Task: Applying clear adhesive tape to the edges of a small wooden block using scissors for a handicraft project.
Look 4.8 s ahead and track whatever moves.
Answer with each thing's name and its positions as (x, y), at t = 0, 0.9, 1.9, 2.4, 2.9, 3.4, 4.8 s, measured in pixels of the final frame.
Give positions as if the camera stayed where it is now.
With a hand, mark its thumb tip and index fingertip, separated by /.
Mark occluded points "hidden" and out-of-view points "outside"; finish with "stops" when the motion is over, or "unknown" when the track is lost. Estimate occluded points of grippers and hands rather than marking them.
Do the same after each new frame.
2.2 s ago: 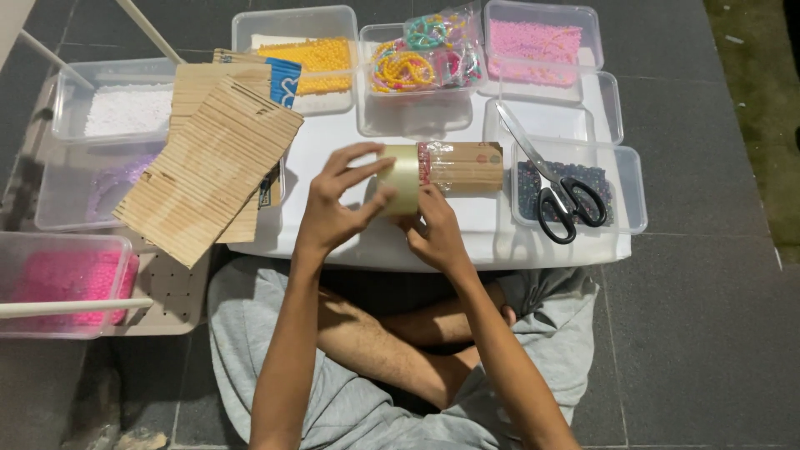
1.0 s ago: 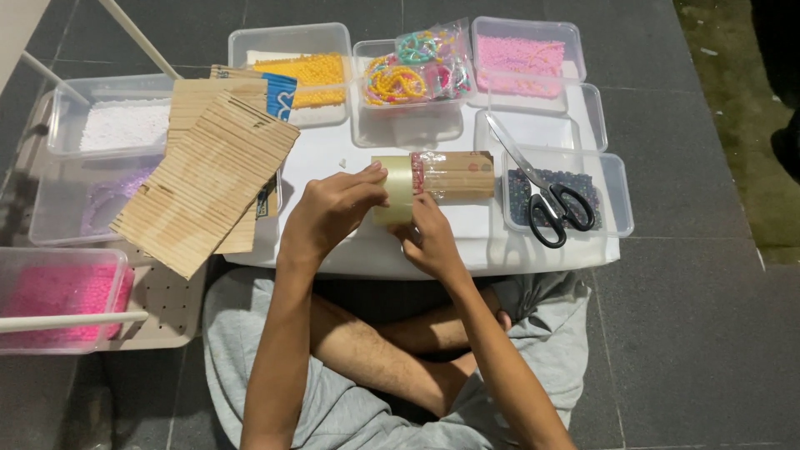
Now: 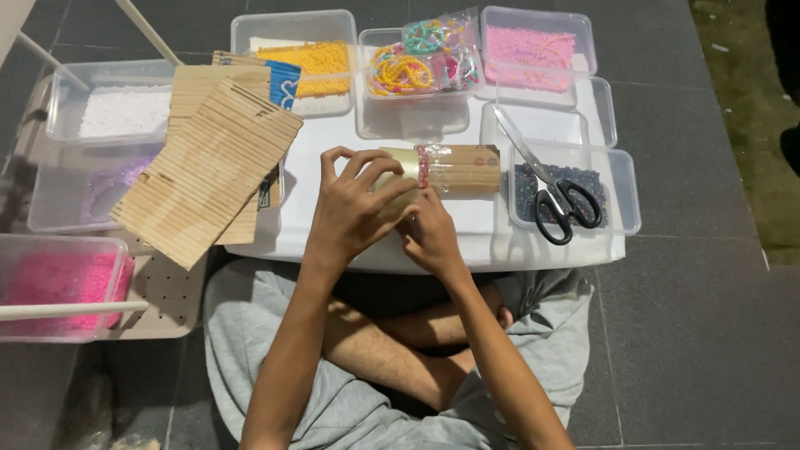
left hand: (412, 200)/(415, 184) (411, 157)/(406, 169) (364, 86)/(377, 100) (400, 173)/(403, 164) (396, 161)/(386, 165) (393, 162)/(364, 142) (384, 178)/(392, 172)

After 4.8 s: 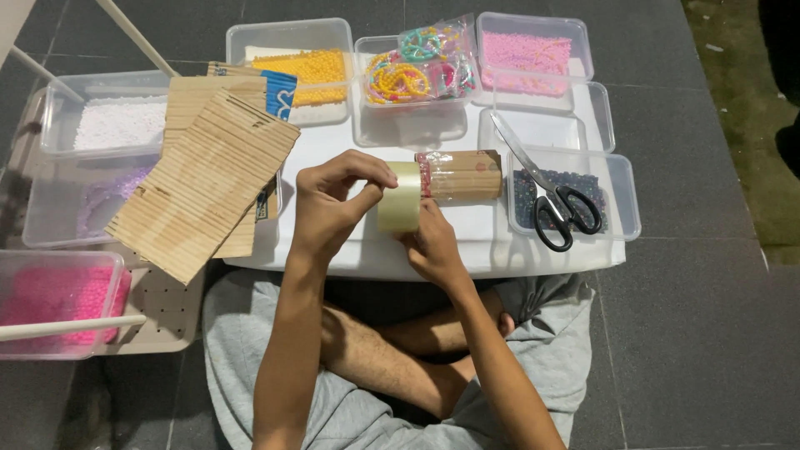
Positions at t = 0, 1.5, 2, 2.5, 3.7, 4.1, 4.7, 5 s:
black-handled scissors: (546, 188) (546, 188) (546, 188) (546, 188) (549, 187) (536, 179) (509, 198) (504, 192)
left hand: (387, 184)/(395, 179) (404, 193)/(392, 177) (409, 183)/(416, 177) (394, 160)/(405, 155) (411, 159)/(419, 146) (412, 165)/(421, 149) stops
right hand: (396, 229)/(398, 226) (394, 228)/(399, 224) (397, 225)/(400, 224) (392, 229)/(398, 225) (559, 233)/(571, 214) (532, 216)/(559, 178) (521, 268)/(521, 181) (515, 255)/(508, 176)

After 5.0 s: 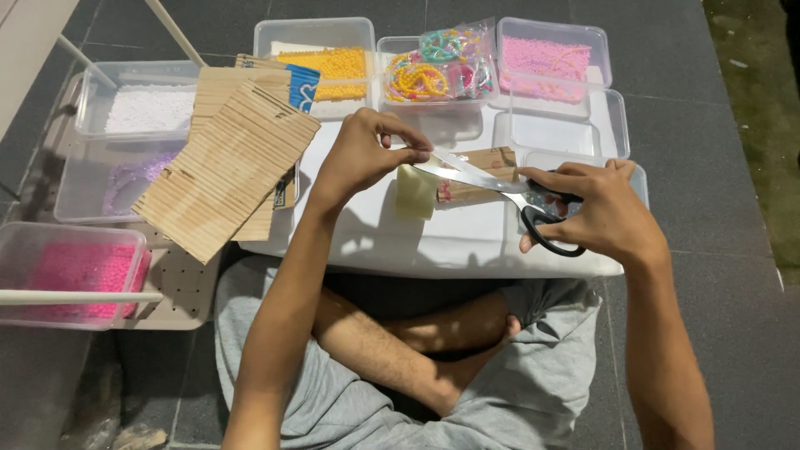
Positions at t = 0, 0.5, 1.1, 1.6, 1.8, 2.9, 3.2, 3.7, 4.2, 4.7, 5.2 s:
roll of clear tape: (416, 191) (413, 190) (419, 170) (415, 156) (410, 165) (361, 158) stops
black-handled scissors: (515, 190) (509, 181) (512, 178) (529, 198) (533, 214) (546, 191) (551, 187) stops
left hand: (429, 160)/(429, 145) (433, 162)/(426, 149) (376, 115)/(391, 102) (429, 174)/(425, 123) (426, 198)/(430, 146) (402, 189)/(384, 147) (435, 229)/(403, 205) (452, 193)/(432, 205) (445, 212)/(447, 173) (453, 214)/(435, 163) (437, 197)/(428, 160)
right hand: (523, 254)/(521, 174) (515, 239)/(511, 173) (529, 210)/(523, 163) (541, 240)/(545, 193) (544, 257)/(546, 212) (565, 233)/(574, 190) (554, 210)/(556, 192) (463, 203)/(460, 199) (452, 189)/(453, 183) (448, 189)/(448, 185) (443, 186)/(442, 183)

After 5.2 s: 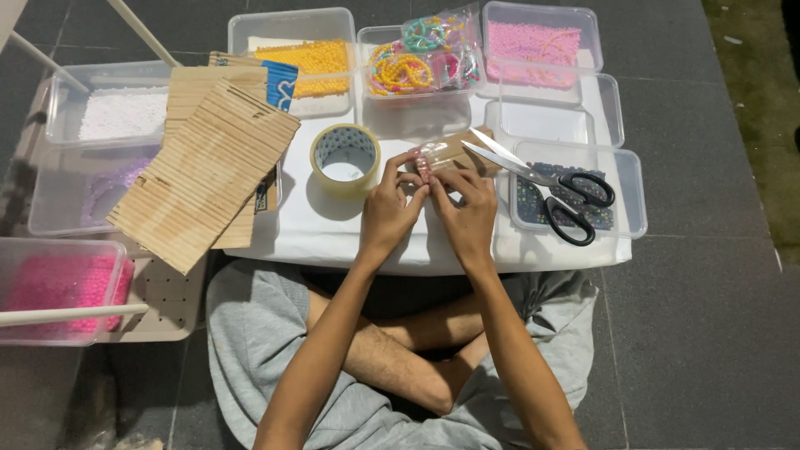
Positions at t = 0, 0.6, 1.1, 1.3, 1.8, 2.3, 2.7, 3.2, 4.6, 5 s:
small brown taped block: (455, 157) (446, 154) (436, 152) (436, 153) (437, 153) (430, 166) (430, 165) (436, 172) stops
left hand: (426, 192)/(414, 155) (416, 179)/(402, 152) (441, 192)/(422, 181) (441, 196)/(422, 180) (426, 195)/(419, 167) (413, 188)/(418, 171) (425, 194)/(424, 177) (419, 191)/(419, 171) (429, 198)/(424, 177) (426, 193)/(423, 179)
right hand: (430, 181)/(429, 178) (425, 180)/(429, 173) (431, 185)/(433, 170) (429, 189)/(438, 162) (439, 189)/(430, 171) (423, 189)/(417, 175) (430, 188)/(424, 177) (441, 184)/(436, 168) stops

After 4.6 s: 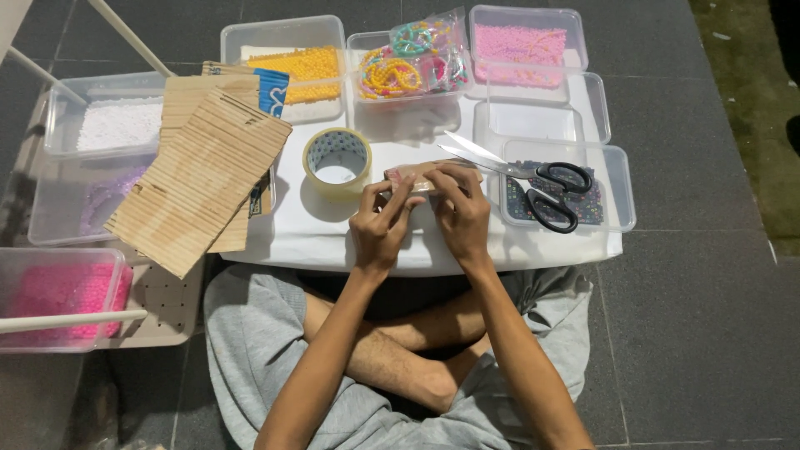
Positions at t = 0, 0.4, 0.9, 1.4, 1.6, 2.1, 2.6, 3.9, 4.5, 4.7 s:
roll of clear tape: (338, 162) (338, 162) (339, 160) (363, 152) (381, 162) (378, 173) stops
left hand: (421, 197)/(416, 176) (418, 192)/(414, 178) (355, 205)/(367, 169) (367, 170)/(357, 160) (380, 172)/(375, 167) (383, 177)/(377, 178) (386, 178)/(384, 176) (381, 135)/(373, 143) (380, 145)/(383, 122) (378, 179)/(371, 150)
right hand: (439, 184)/(424, 172) (438, 183)/(426, 170) (437, 188)/(428, 166) (418, 194)/(407, 185) (388, 201)/(390, 181) (375, 208)/(389, 212) (374, 209)/(394, 216) (374, 210)/(399, 215) (384, 208)/(392, 192) (382, 207)/(391, 190)

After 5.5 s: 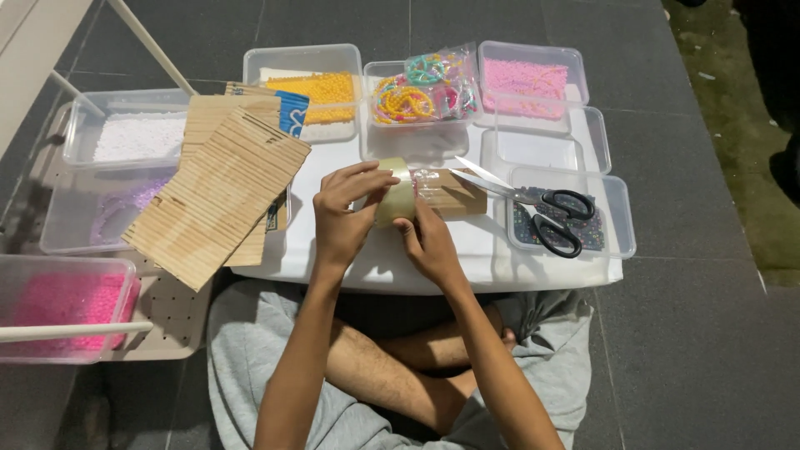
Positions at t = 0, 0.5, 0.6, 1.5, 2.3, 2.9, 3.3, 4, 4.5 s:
roll of clear tape: (394, 191) (393, 195) (393, 196) (393, 198) (391, 205) (387, 206) (388, 206) (391, 200) (388, 207)
left hand: (390, 188)/(399, 181) (393, 187)/(396, 177) (396, 186)/(398, 179) (390, 157)/(395, 164) (390, 177)/(403, 185) (379, 154)/(387, 151) (396, 178)/(405, 173) (394, 178)/(403, 157) (382, 172)/(397, 168)
right hand: (391, 222)/(396, 202) (389, 228)/(402, 219) (388, 227)/(400, 219) (387, 232)/(399, 217) (386, 238)/(395, 211) (387, 244)/(391, 224) (388, 237)/(393, 230) (389, 232)/(396, 229) (386, 241)/(391, 232)

